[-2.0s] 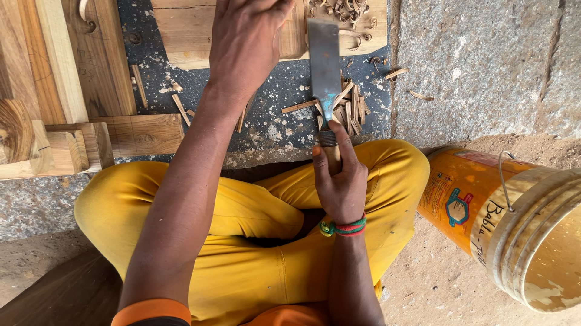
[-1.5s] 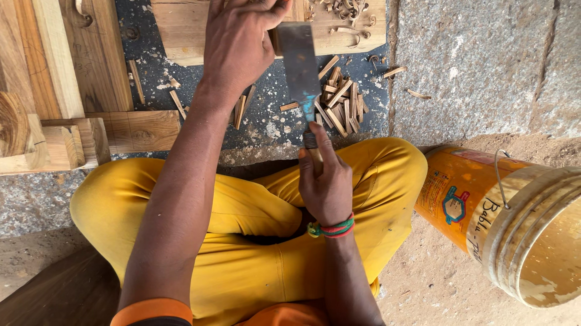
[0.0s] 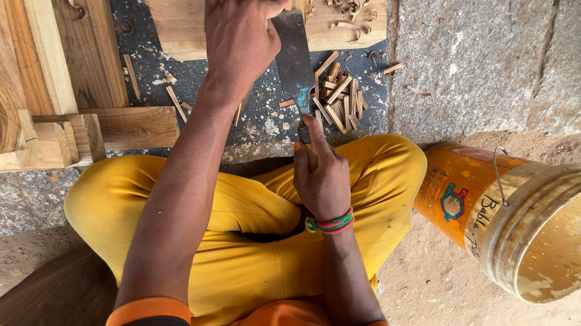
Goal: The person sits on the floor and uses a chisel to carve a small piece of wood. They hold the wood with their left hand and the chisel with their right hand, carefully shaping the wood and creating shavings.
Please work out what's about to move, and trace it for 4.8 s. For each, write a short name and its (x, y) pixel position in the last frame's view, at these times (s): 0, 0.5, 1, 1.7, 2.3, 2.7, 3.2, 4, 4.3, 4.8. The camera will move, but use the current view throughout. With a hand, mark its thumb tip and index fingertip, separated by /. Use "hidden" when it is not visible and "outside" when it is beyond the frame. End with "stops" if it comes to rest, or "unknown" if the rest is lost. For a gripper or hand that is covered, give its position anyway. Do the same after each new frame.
wide flat chisel with wooden handle: (301, 95) (296, 92) (293, 60) (312, 106) (309, 94) (300, 81) (287, 52) (316, 101) (303, 80) (301, 58)
left hand: (262, 18)/(279, 5) (297, 80)/(297, 61) (284, 32)/(293, 17) (265, 23)/outside (266, 14)/outside (298, 58)/(299, 39) unknown
right hand: (300, 146)/(309, 115) (292, 147)/(305, 115) (283, 103)/(295, 68) (306, 154)/(320, 124) (305, 141)/(316, 112) (294, 130)/(308, 97) (282, 96)/(293, 59) (310, 150)/(324, 121) (298, 132)/(306, 99) (290, 110)/(302, 75)

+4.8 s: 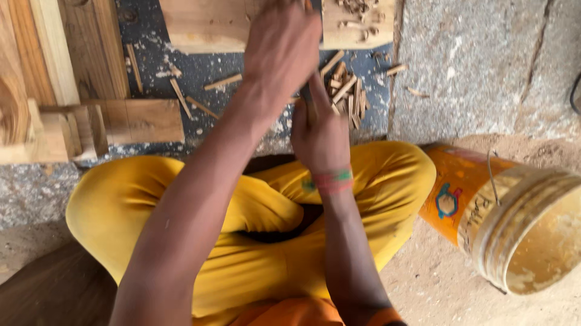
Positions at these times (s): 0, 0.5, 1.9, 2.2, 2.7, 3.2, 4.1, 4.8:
wide flat chisel with wooden handle: (310, 54) (365, 83) (328, 101) (321, 100) (315, 97) (317, 96) (324, 89) (355, 103)
left hand: (291, 32)/(293, 32) (272, 22)/outside (277, 12)/outside (279, 21)/outside (275, 22)/outside (276, 23)/outside (280, 27)/outside (300, 26)/outside
right hand: (300, 106)/(312, 71) (336, 134)/(352, 104) (318, 148)/(333, 120) (314, 151)/(327, 122) (309, 149)/(323, 119) (312, 140)/(322, 114) (316, 136)/(327, 108) (344, 144)/(349, 123)

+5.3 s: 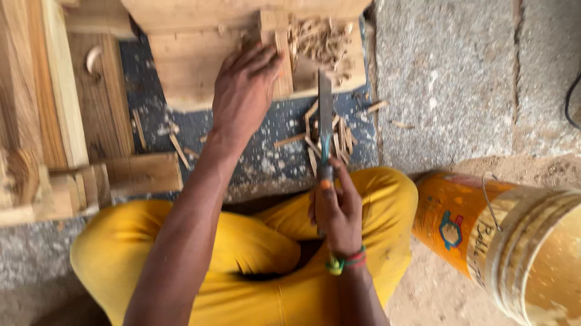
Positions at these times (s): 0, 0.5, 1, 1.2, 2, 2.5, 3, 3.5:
wide flat chisel with wooden handle: (325, 141) (311, 145) (303, 141) (303, 140) (292, 137) stops
left hand: (276, 70)/(281, 56) (265, 68)/(277, 54) (263, 68)/(275, 53) (256, 70)/(274, 50) (259, 76)/(276, 51) stops
right hand: (325, 182)/(330, 157) (309, 187)/(317, 164) (302, 185)/(311, 161) (303, 185)/(310, 160) (292, 183)/(300, 157) (292, 182)/(299, 156) (297, 176)/(304, 155) (292, 177)/(298, 155)

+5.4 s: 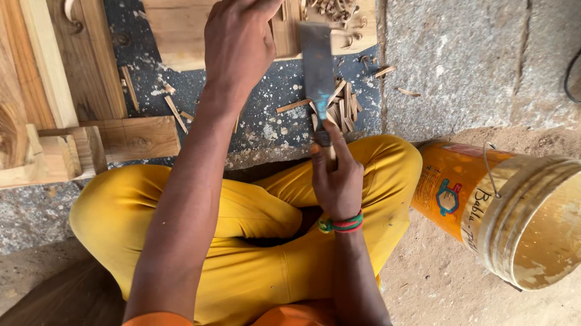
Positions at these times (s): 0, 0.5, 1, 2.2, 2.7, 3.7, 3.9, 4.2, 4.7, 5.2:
wide flat chisel with wooden handle: (321, 102) (309, 96) (304, 85) (335, 95) (314, 100) (299, 73) (299, 68) (295, 47) (337, 98) (317, 100)
right hand: (316, 147)/(328, 123) (307, 142)/(317, 117) (302, 131)/(310, 101) (326, 136)/(336, 117) (310, 147)/(321, 122) (295, 117)/(302, 87) (293, 117)/(305, 86) (290, 100)/(300, 65) (322, 145)/(338, 120) (309, 146)/(326, 117)

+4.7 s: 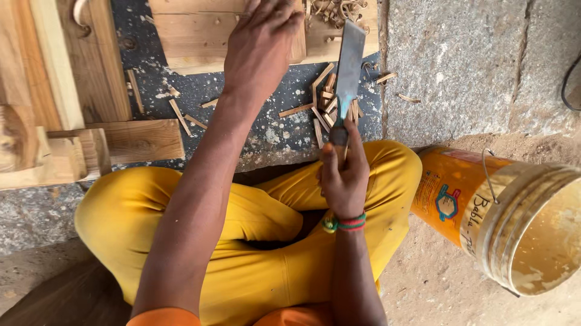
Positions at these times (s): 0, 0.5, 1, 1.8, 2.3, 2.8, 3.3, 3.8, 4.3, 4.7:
wide flat chisel with wooden handle: (344, 101) (324, 102) (314, 101) (305, 100) (306, 101) (306, 101) (300, 71) (321, 81) (327, 105) (324, 105)
right hand: (328, 147)/(344, 123) (315, 147)/(333, 119) (309, 151)/(322, 122) (301, 150)/(315, 119) (301, 149)/(314, 118) (301, 144)/(311, 115) (290, 119)/(304, 84) (312, 125)/(326, 98) (321, 145)/(333, 124) (318, 146)/(330, 123)

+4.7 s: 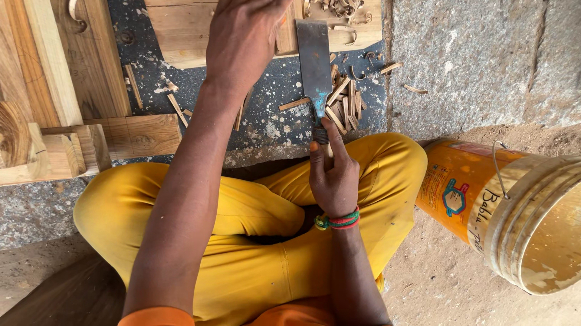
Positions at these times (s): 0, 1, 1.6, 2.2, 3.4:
wide flat chisel with wooden handle: (319, 100) (314, 97) (302, 97) (301, 95) (307, 95)
left hand: (274, 15)/outside (265, 15)/(267, 11) (273, 21)/(270, 22) (274, 21)/(272, 27) (272, 20)/(273, 27)
right hand: (313, 144)/(326, 119) (309, 146)/(322, 118) (301, 146)/(312, 117) (298, 144)/(308, 116) (307, 137)/(314, 114)

